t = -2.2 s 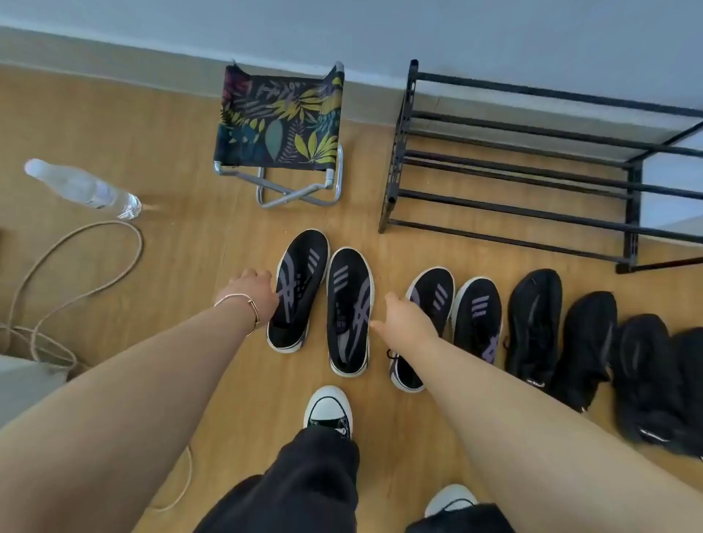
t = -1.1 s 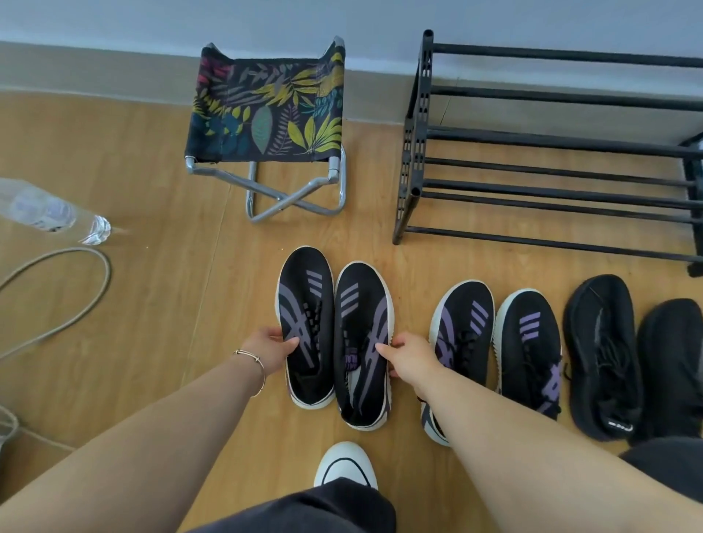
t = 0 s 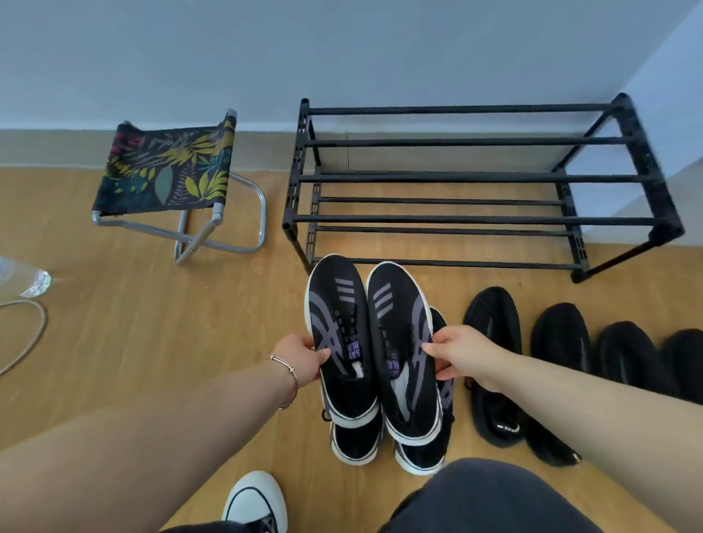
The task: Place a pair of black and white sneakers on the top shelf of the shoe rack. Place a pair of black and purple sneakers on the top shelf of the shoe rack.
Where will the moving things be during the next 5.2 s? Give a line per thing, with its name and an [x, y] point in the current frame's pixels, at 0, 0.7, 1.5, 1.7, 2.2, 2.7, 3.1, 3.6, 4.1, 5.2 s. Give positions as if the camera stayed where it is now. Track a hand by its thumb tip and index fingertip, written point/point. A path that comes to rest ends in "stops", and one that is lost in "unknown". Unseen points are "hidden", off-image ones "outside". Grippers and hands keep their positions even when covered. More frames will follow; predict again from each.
black and white sneaker: [342, 339] [360, 294] [360, 293] [357, 284] [347, 217] [346, 211] [350, 206] stops
black and white sneaker: [403, 349] [419, 298] [418, 296] [414, 288] [394, 218] [394, 211] [407, 207] stops
black and purple sneaker: [356, 437] [356, 437] [356, 437] [356, 437] [356, 437] [356, 437] [356, 437] [356, 437] [384, 389] [361, 312]
black and purple sneaker: [428, 440] [428, 440] [428, 440] [428, 440] [428, 440] [428, 440] [428, 440] [428, 440] [438, 393] [446, 304]
left hand: [326, 349]/[327, 352] [338, 302]/[331, 294] [350, 354]/[339, 339] [347, 343]/[334, 330] [339, 267]/[325, 258] [337, 258]/[323, 253] [365, 315]/[353, 284] [367, 383]/[353, 347] [371, 384]/[343, 376] [342, 321]/[326, 317]
right hand: [424, 347]/[422, 351] [438, 297]/[435, 295] [418, 354]/[436, 329] [418, 338]/[433, 314] [395, 273]/[409, 246] [396, 268]/[410, 240] [409, 315]/[409, 279] [442, 408]/[445, 383] [436, 391]/[456, 371] [460, 308]/[464, 277]

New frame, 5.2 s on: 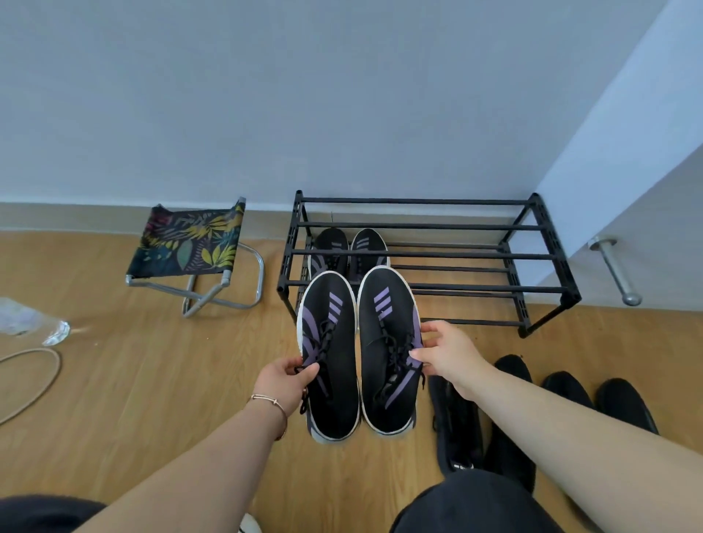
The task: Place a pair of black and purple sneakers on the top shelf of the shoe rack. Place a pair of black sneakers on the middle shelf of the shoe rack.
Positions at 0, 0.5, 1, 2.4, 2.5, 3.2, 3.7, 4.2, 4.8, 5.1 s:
black and purple sneaker: [328, 355] [326, 278] [326, 272] [321, 228] stops
black and purple sneaker: [389, 349] [382, 274] [379, 270] [369, 228] stops
all-black sneaker: [456, 418] [456, 418] [456, 418] [456, 418] [456, 418] [456, 418] [461, 408] [455, 407] [443, 346] [437, 323]
all-black sneaker: [511, 423] [511, 423] [511, 423] [511, 423] [511, 423] [511, 423] [517, 426] [508, 426] [504, 356] [486, 330]
left hand: [319, 366]/[307, 363] [314, 278]/[315, 289] [317, 295]/[307, 292] [325, 276]/[295, 252] [324, 280]/[295, 249] [415, 371]/[400, 334] [452, 418]/[423, 407] [442, 412]/[425, 401] [431, 350]/[414, 343] [426, 326]/[420, 325]
right hand: [411, 355]/[416, 331] [400, 271]/[407, 261] [399, 289]/[404, 281] [356, 279]/[382, 239] [365, 280]/[390, 237] [480, 392]/[491, 364] [508, 431]/[537, 440] [507, 436]/[516, 448] [498, 361]/[510, 369] [487, 334]/[495, 343]

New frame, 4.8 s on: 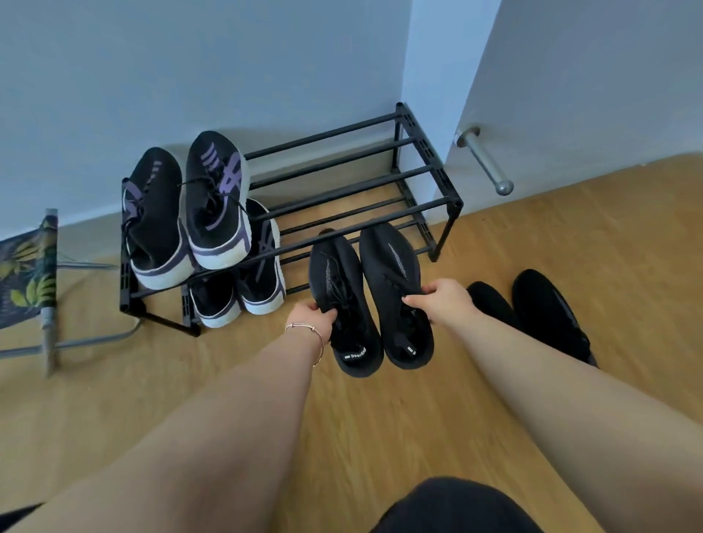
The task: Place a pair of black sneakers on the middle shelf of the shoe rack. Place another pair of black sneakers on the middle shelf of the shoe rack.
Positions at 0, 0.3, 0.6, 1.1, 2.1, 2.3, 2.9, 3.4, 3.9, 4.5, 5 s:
all-black sneaker: [344, 303] [340, 279] [340, 276] [339, 276] [326, 231] stops
all-black sneaker: [397, 295] [384, 272] [384, 270] [384, 270] [365, 218] stops
all-black sneaker: [492, 304] [492, 304] [492, 304] [492, 304] [492, 304] [492, 304] [492, 304] [492, 304] [492, 304] [508, 346] [505, 338]
all-black sneaker: [551, 316] [551, 316] [551, 316] [551, 316] [551, 316] [551, 316] [551, 316] [551, 316] [551, 316] [550, 326] [543, 348]
left hand: [336, 311]/[321, 309] [332, 286]/[327, 287] [332, 288]/[323, 279] [358, 338]/[329, 320] [342, 273]/[320, 265] [340, 273]/[320, 266] [344, 280]/[320, 257] [404, 282]/[383, 244] [469, 302]/[439, 283] [493, 333]/[466, 346] [499, 340]/[484, 323]
right hand: [403, 298]/[416, 302] [392, 273]/[401, 279] [395, 280]/[399, 274] [387, 332]/[407, 305] [370, 262]/[385, 245] [372, 265]/[390, 246] [383, 275]/[395, 246] [458, 293]/[468, 261] [546, 307]/[570, 289] [555, 324]/[574, 342] [550, 350]/[562, 360]

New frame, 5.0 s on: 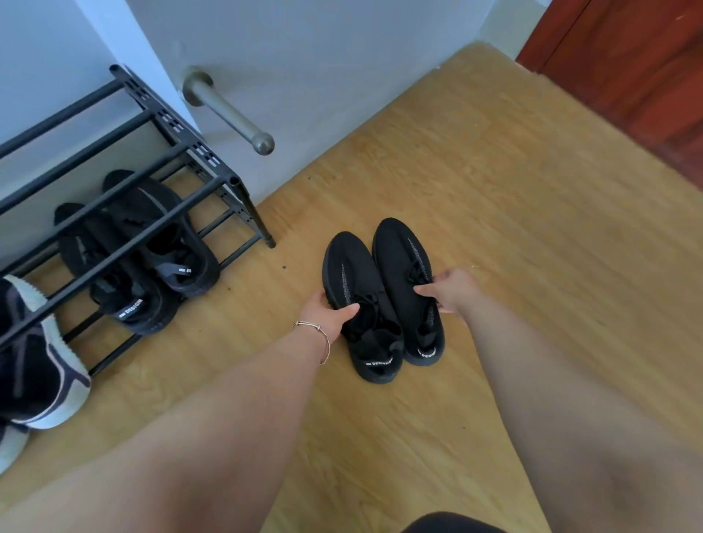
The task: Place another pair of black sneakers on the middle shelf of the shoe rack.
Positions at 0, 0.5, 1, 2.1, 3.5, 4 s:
all-black sneaker: [361, 307] [337, 341] [189, 380] outside outside outside
all-black sneaker: [409, 290] [393, 309] [329, 282] [96, 182] [74, 183] [46, 149]
left hand: [362, 306]/[344, 294] [324, 327]/[301, 301] [231, 322]/[197, 286] outside [91, 302]/outside [64, 264]/outside
right hand: [414, 290]/[429, 293] [406, 309]/[419, 303] [343, 287]/[359, 267] [98, 176]/[135, 156] [131, 270]/[148, 188] [107, 222]/[118, 149]

